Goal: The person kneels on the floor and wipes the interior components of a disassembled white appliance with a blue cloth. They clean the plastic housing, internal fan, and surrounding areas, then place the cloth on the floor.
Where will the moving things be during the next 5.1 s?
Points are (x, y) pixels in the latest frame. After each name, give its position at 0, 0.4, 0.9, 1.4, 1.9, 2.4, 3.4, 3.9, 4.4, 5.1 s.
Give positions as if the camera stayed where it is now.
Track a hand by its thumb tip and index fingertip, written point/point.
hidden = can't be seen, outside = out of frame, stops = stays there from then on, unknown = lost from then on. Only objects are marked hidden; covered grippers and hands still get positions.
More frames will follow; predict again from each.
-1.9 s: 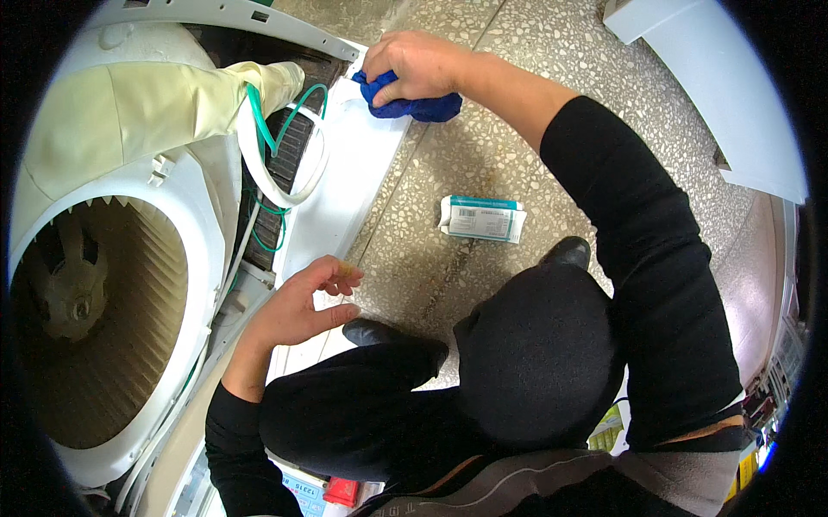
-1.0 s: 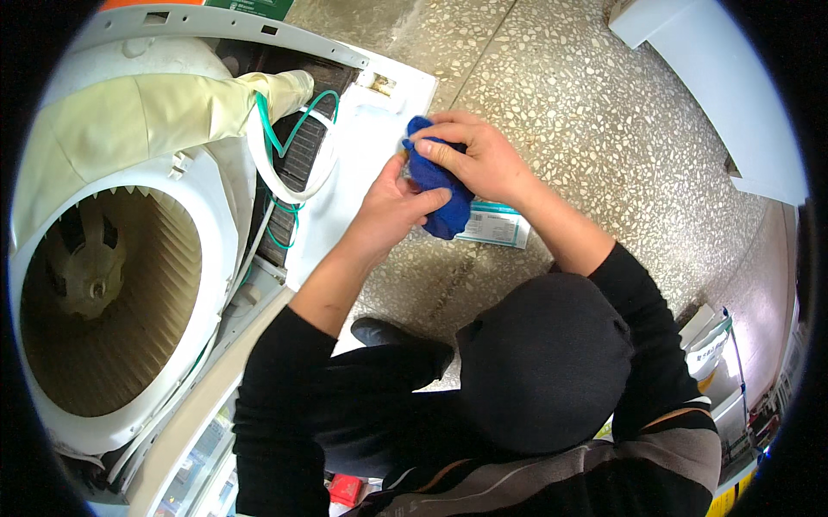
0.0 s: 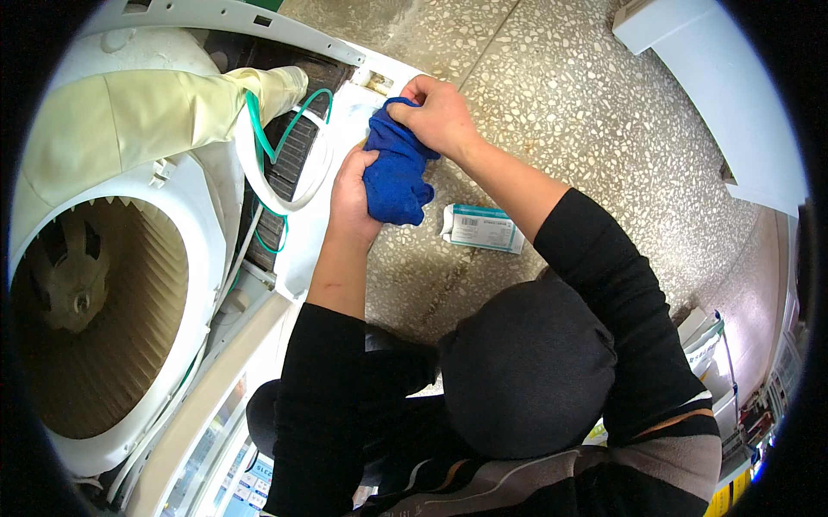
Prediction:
blue cloth: (397, 165) (400, 159) (444, 163) (390, 165) (392, 163) (386, 170) (359, 147) (362, 139) (371, 146) (376, 144)
left hand: (371, 152)/(387, 137) (379, 148)/(391, 137) (434, 141)/(439, 137) (365, 145)/(388, 139) (369, 147)/(390, 141) (361, 145)/(382, 136) (350, 140)/(325, 136) (360, 132)/(339, 125) (359, 140)/(349, 119) (366, 148)/(344, 119)
right hand: (394, 110)/(406, 108) (394, 100)/(411, 103) (435, 86)/(445, 93) (340, 106)/(358, 80) (343, 108)/(357, 83) (332, 108)/(354, 82) (359, 118)/(374, 100) (353, 114)/(359, 93) (361, 110)/(362, 82) (389, 108)/(360, 80)

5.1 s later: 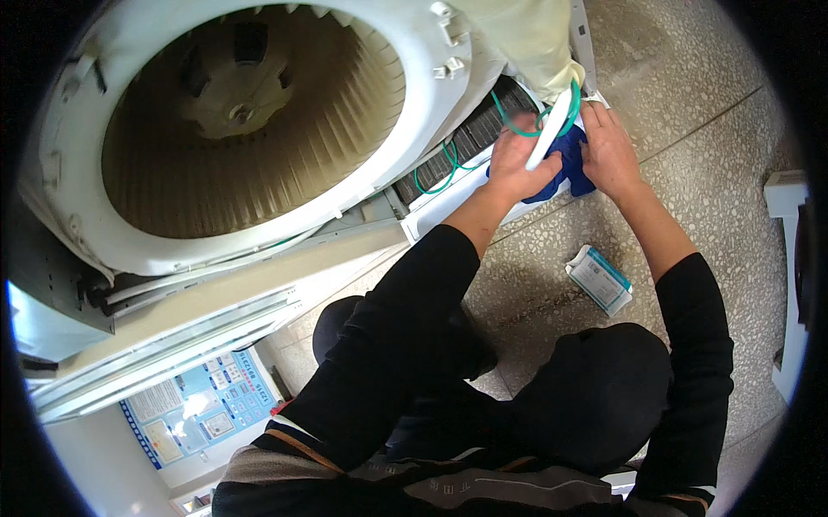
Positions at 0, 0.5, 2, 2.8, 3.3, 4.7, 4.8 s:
blue cloth: (565, 163) (577, 153) (563, 128) (563, 141) (558, 132) (550, 158) (557, 172)
left hand: (557, 161)/(552, 126) (571, 155)/(554, 122) (562, 153)/(557, 120) (565, 143)/(549, 120) (557, 142)/(539, 116) (553, 171)/(542, 146) (561, 173)/(546, 144)
right hand: (588, 141)/(580, 106) (587, 117)/(588, 105) (578, 154)/(576, 113) (574, 122)/(567, 101) (566, 122)/(567, 103) (563, 121)/(564, 114) (568, 124)/(570, 111)

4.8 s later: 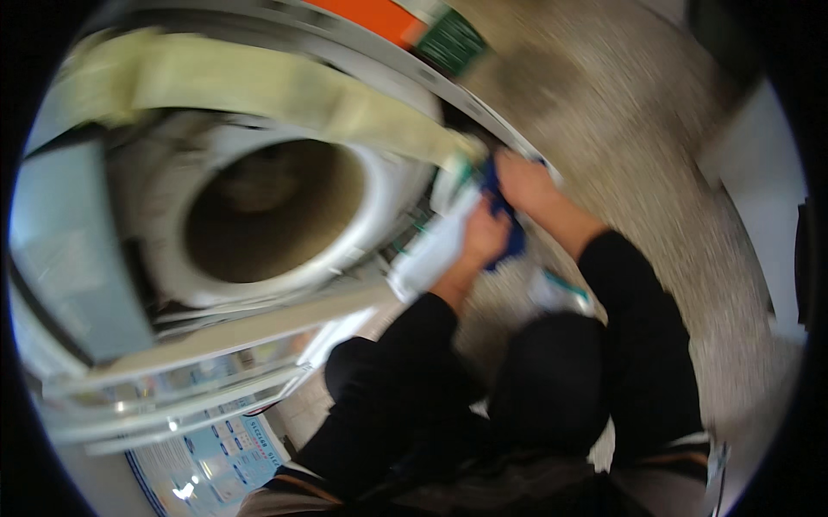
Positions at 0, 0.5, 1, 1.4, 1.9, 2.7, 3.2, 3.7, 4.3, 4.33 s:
blue cloth: (502, 213) (541, 229) (511, 216) (492, 165) (545, 237) (447, 347) (468, 220) (436, 291) (456, 244) (448, 253)
left hand: (504, 213)/(491, 193) (514, 233)/(528, 218) (490, 250)/(495, 239) (476, 323)/(490, 307) (345, 348)/(354, 327) (251, 330)/(257, 333) (251, 332)/(257, 335) (252, 330)/(259, 334) (245, 327)/(253, 342) (246, 327)/(254, 341)
right hand: (503, 172)/(504, 161) (539, 240)/(555, 203) (507, 226)/(508, 194) (496, 185)/(489, 162) (534, 219)/(538, 189) (429, 332)/(441, 316) (459, 220)/(475, 209) (421, 298)/(424, 288) (434, 262)/(452, 245) (429, 267)/(446, 251)

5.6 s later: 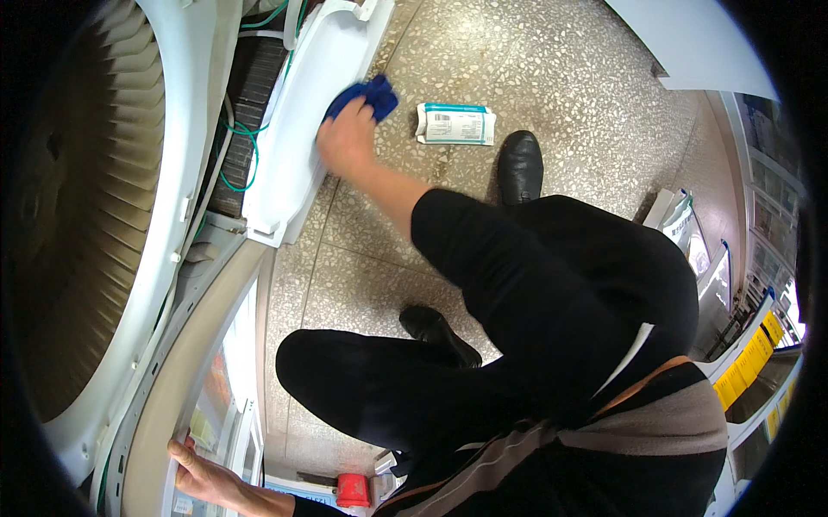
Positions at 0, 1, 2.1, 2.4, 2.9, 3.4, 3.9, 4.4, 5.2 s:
blue cloth: (365, 100) (340, 182) (342, 61) (351, 50) (380, 55) (369, 61) (371, 65) (371, 67) (305, 67)
left hand: (163, 440)/(180, 432) (272, 388)/(256, 379) (341, 62)/(330, 53) (342, 56)/(331, 46) (369, 67)/(359, 56) (363, 68)/(352, 57) (370, 71)/(360, 60) (363, 75)/(355, 61) (313, 70)/(295, 61)
right hand: (327, 125)/(363, 101) (298, 170)/(303, 167) (322, 27)/(332, 10) (325, 15)/(335, 5) (344, 19)/(356, 8) (339, 27)/(341, 8) (336, 26)/(346, 1) (328, 29)/outside (317, 65)/(306, 53)

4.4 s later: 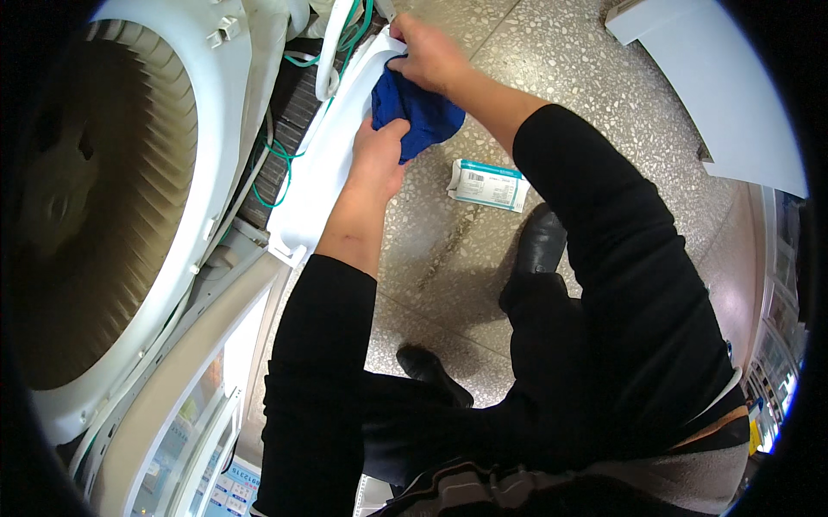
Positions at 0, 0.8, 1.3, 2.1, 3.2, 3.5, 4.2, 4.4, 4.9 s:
blue cloth: (415, 111) (349, 102) (408, 67) (348, 195) (336, 100) (337, 96) (343, 76) (343, 80) (349, 75)
left hand: (406, 120)/(401, 101) (356, 107)/(341, 92) (413, 76)/(400, 51) (319, 180)/(313, 160) (335, 62)/(321, 52) (336, 56)/(309, 39) (345, 44)/(335, 32) (335, 50)/(324, 44) (344, 49)/(330, 40)
right hand: (380, 63)/(392, 31) (360, 103)/(352, 88) (408, 77)/(408, 56) (349, 203)/(345, 179) (522, 240)/(512, 232) (522, 237)/(514, 231) (527, 249)/(519, 243) stops

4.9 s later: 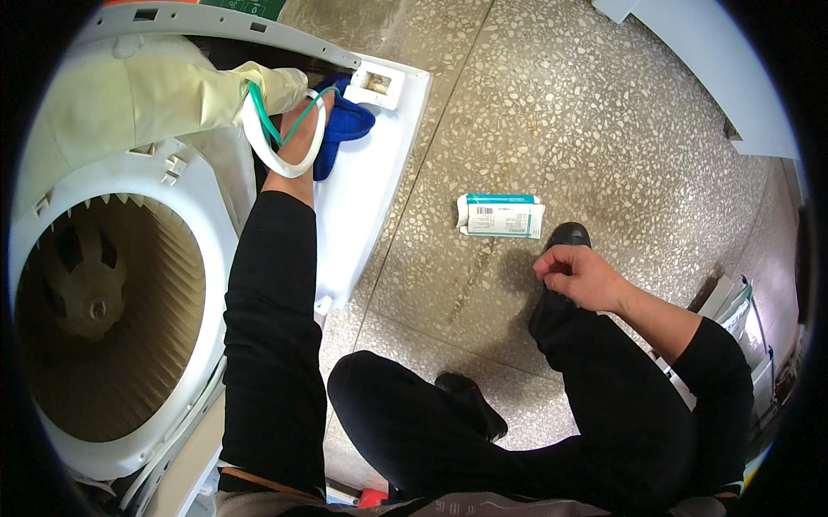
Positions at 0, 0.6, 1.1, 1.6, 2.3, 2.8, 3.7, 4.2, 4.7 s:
blue cloth: (342, 124) (345, 121) (344, 122) (340, 140) (352, 267) (419, 339) (373, 216) (373, 196) (379, 206)
left hand: (327, 100)/(314, 92) (324, 104)/(309, 95) (324, 109)/(306, 99) (328, 121)/(310, 112) (319, 247)/(309, 240) (387, 323)/(407, 318) (322, 134)/(310, 128) (322, 112)/(311, 108) (319, 172)/(302, 162)
right hand: (548, 280)/(540, 274) (543, 269)/(535, 263) (542, 262)/(534, 255) (528, 266)/(521, 259) (496, 289)/(491, 279) (418, 289)/(414, 294) (474, 296)/(469, 293) (504, 289)/(495, 283) (501, 289)/(495, 285)

